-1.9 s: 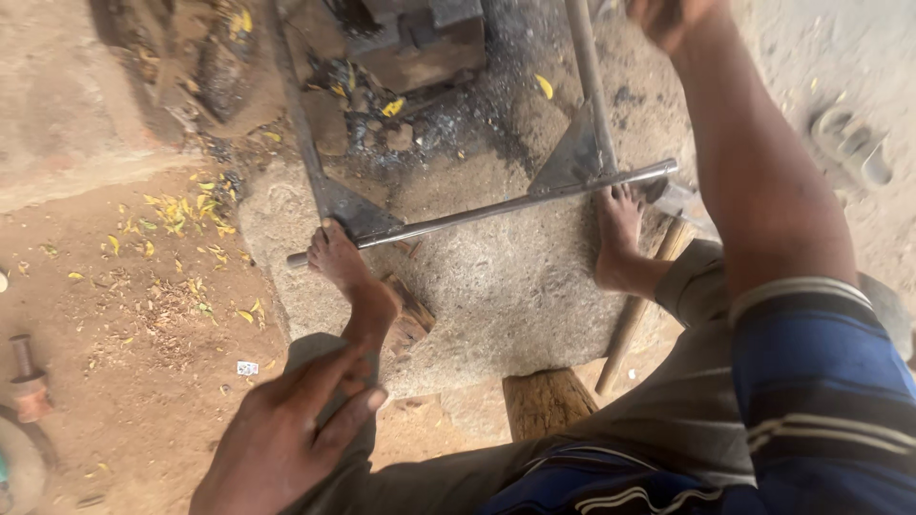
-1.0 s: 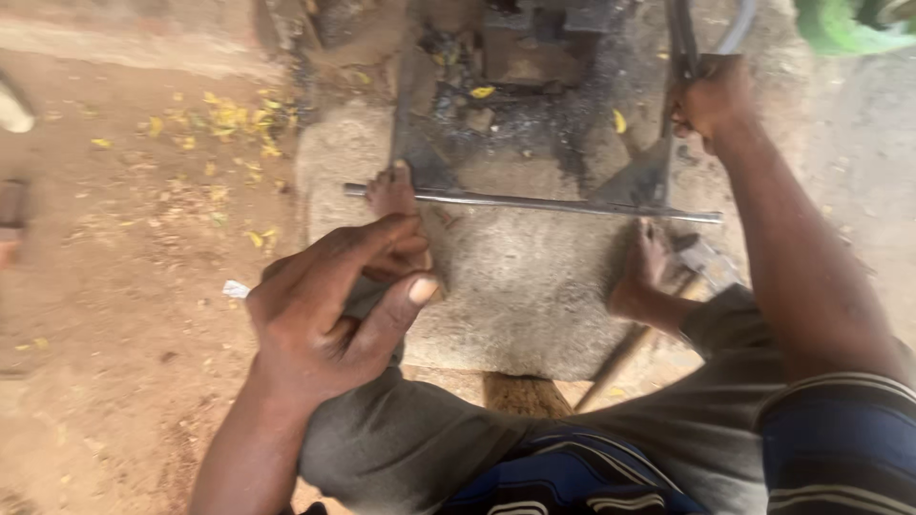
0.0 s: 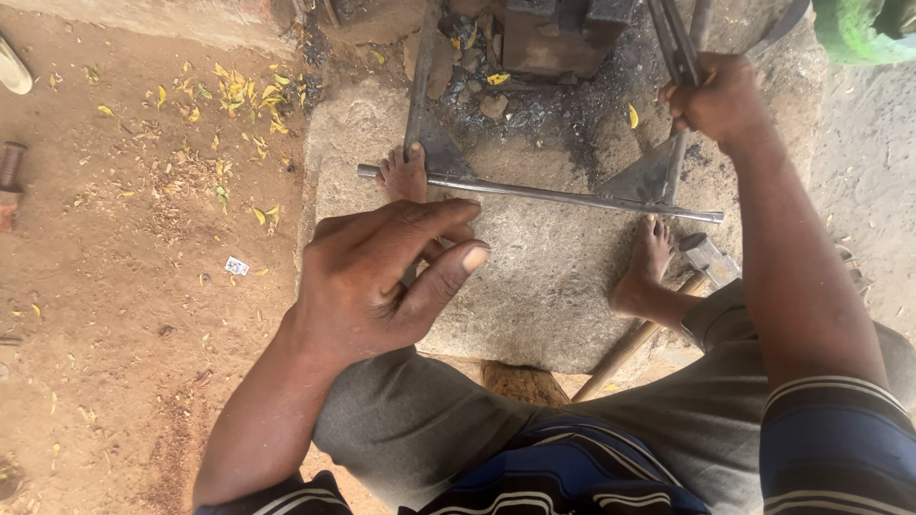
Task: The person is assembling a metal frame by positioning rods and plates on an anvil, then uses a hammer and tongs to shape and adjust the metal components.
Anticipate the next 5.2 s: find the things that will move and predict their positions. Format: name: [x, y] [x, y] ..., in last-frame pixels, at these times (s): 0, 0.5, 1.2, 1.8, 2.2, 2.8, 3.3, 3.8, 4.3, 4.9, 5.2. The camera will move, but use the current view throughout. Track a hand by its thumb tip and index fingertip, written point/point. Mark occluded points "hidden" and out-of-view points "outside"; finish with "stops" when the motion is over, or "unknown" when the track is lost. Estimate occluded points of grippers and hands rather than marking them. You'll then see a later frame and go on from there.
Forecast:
long metal tongs: [676, 46] [669, 44] [645, 61] [658, 36] [679, 4] [682, 27] [703, 49] [712, 62] [692, 48] [677, 28] [676, 31]
left hand: [479, 252]/[471, 208] [491, 268]/[479, 233] [528, 265]/[521, 233] [635, 175]/[623, 166] [672, 63]/[642, 95] [682, 79]/[665, 111] [714, 98]/[692, 123] [737, 119]/[713, 149] [711, 93]/[695, 126] [695, 71]/[682, 107] [695, 73]/[678, 111]
right hand: [674, 95]/[673, 88] [667, 107]/[685, 87] [622, 102]/[614, 101] [636, 96]/[628, 95] [647, 89]/[637, 94] [654, 92]/[644, 111] [679, 120]/[675, 132] [707, 133]/[697, 154] [683, 114]/[678, 126] [661, 91]/[655, 101] [662, 95]/[653, 108]

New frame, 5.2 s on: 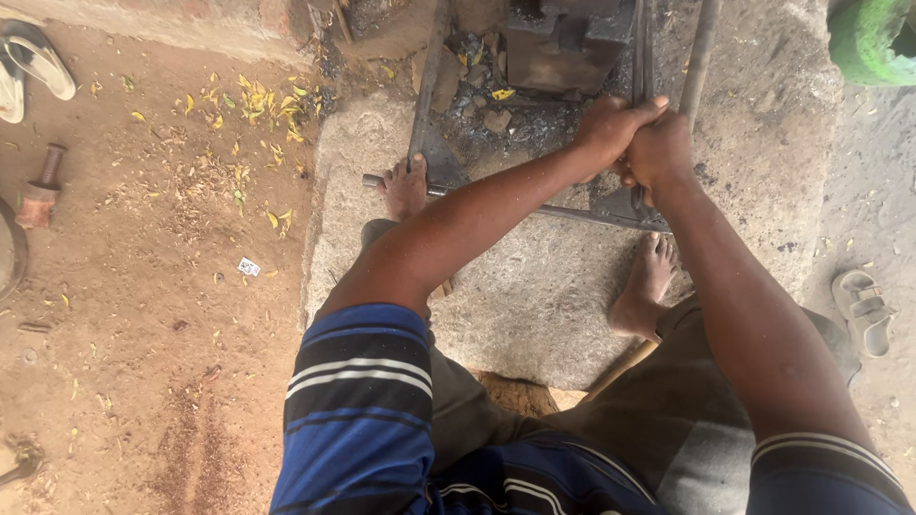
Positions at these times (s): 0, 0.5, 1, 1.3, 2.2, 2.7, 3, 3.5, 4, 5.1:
long metal tongs: [643, 60] [644, 70] [653, 75] [657, 83] [648, 73] [634, 67] [629, 55] [626, 44] [629, 24] [672, 37]
left hand: [662, 99]/[651, 135] [665, 114]/[655, 148] [681, 119]/[668, 158] [685, 128]/[670, 162] [670, 124]/[657, 156] [651, 112]/[637, 151] [635, 99]/[628, 133] [626, 87]/[618, 117] [628, 61]/[616, 92] [684, 89]/[660, 108]
right hand: [631, 120]/[625, 132] [633, 138]/[631, 151] [643, 142]/[640, 154] [646, 151]/[642, 165] [634, 145]/[628, 157] [618, 139]/[611, 150] [605, 125]/[602, 138] [598, 110]/[594, 122] [592, 76]/[584, 90] [641, 118]/[638, 129]

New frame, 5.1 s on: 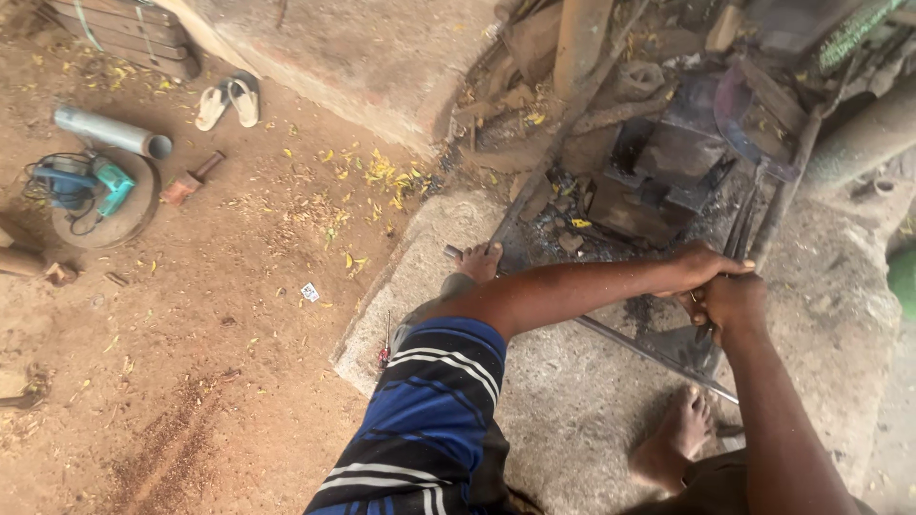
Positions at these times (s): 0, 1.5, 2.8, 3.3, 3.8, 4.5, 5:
long metal tongs: [744, 226] [706, 204] [729, 238] [736, 247] [726, 233] [718, 224] [821, 259]
left hand: [749, 267]/[725, 277] [699, 228]/[684, 245] [746, 272]/[726, 300] [752, 288]/[733, 316] [734, 271]/[717, 299] [699, 233]/[682, 262] [876, 288]/[871, 307]
right hand: [708, 279]/[704, 287] [664, 234]/[660, 241] [706, 288]/[705, 295] [717, 304]/[712, 316] [705, 286]/[693, 296] [691, 266]/[684, 267] [820, 348]/[828, 356]

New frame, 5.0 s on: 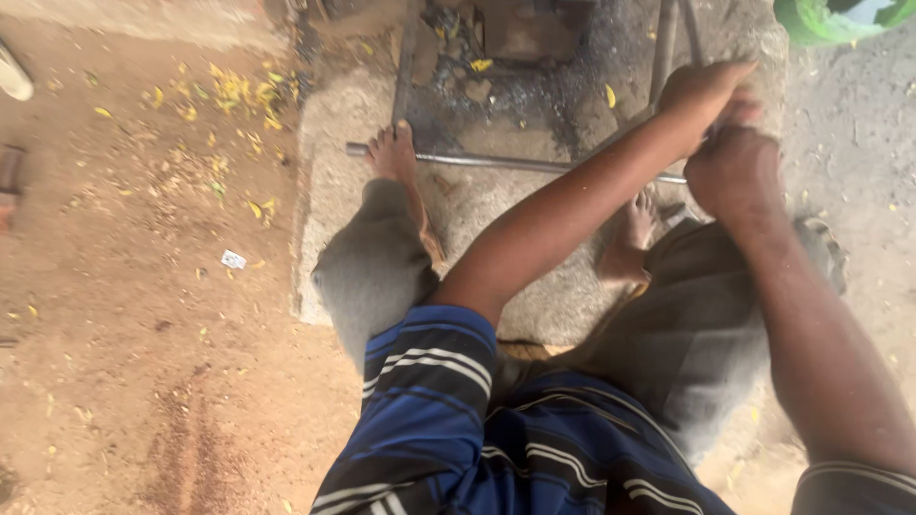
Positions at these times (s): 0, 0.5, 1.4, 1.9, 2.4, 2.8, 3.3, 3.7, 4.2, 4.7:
long metal tongs: [696, 40] [754, 94] [773, 86] [773, 82] [770, 76] [761, 81] [662, 50] [658, 45] [666, 58] [669, 64]
curved metal blade: hidden hidden hidden hidden hidden hidden outside outside outside [692, 4]
left hand: [748, 55]/[744, 77] [778, 6]/[779, 25] [786, 17]/[790, 19] [778, 4]/[785, 11] [788, 1]/[788, 13] [781, 6]/[781, 10] [680, 89]/[668, 98] [668, 91]/[653, 97] [673, 102]/[653, 107] [687, 110]/[657, 111]
right hand: [706, 139]/[713, 144] [749, 123]/[755, 116] [770, 112]/[781, 103] [776, 106]/[786, 108] [769, 101]/[784, 107] [759, 105]/[770, 101] [645, 160]/[642, 166] [615, 152]/[612, 152] [613, 150]/[617, 153] [629, 157]/[623, 171]

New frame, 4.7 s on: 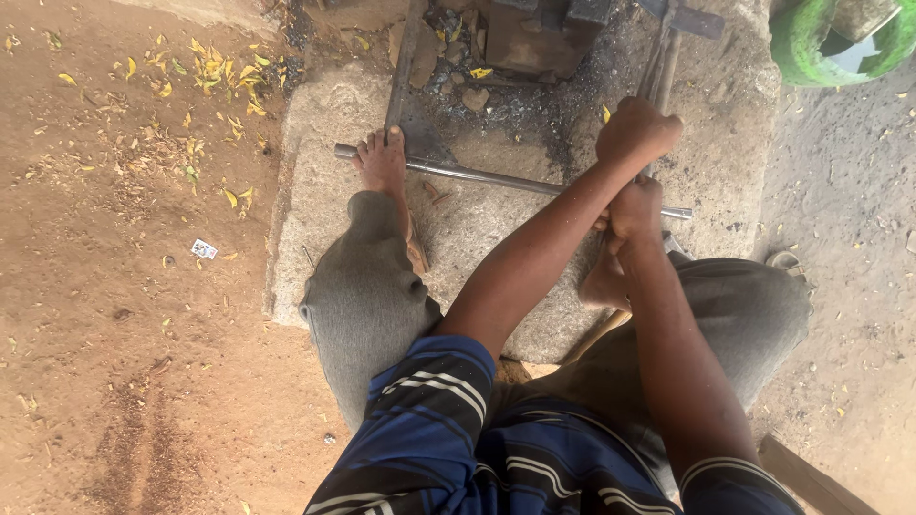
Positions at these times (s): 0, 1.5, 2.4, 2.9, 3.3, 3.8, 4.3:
long metal tongs: [658, 77] [732, 119] [695, 57] [631, 66] [628, 61] [646, 74] [668, 85]
left hand: [670, 126]/[640, 122] [762, 29]/[759, 54] [728, 68]/[725, 99] [639, 114]/[623, 118] [635, 108]/[621, 107] [657, 122]/[639, 125] [722, 97]/[693, 142]
right hand: [611, 169]/[603, 183] [717, 143]/[728, 144] [682, 158]/[678, 169] [570, 148]/[571, 165] [575, 148]/[572, 167] [596, 164]/[594, 177] [650, 183]/[655, 193]

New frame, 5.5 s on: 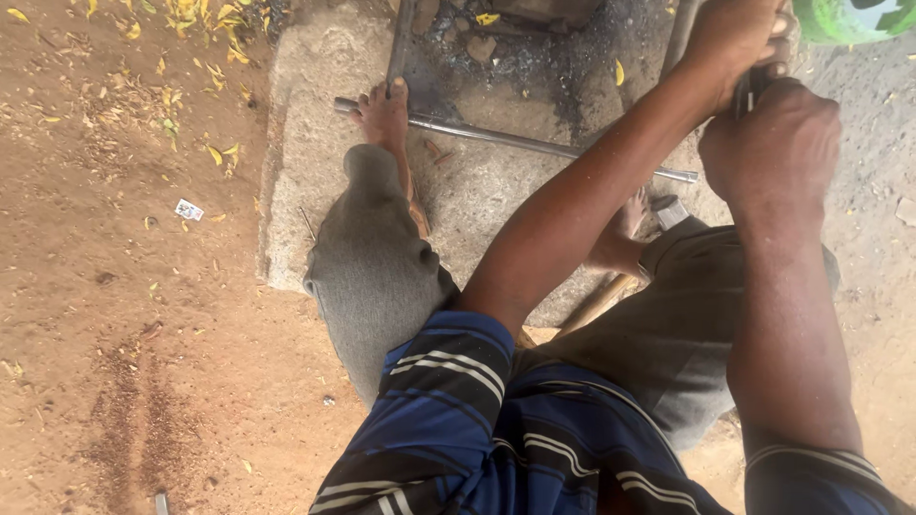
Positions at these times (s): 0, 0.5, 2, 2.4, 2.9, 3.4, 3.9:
long metal tongs: [746, 89] [750, 90] [659, 32] [686, 52] [750, 92] [747, 86] [744, 80]
left hand: outside/[788, 14] outside/[779, 20] [676, 81]/[652, 94] [714, 85]/[686, 111] outside/[790, 17] outside/[789, 19] outside/[789, 4]
right hand: [742, 103]/[752, 109] [746, 94]/[760, 102] [608, 130]/[600, 137] [649, 159]/[643, 175] [751, 127]/[767, 125] [753, 111]/[759, 127] [741, 102]/[751, 116]

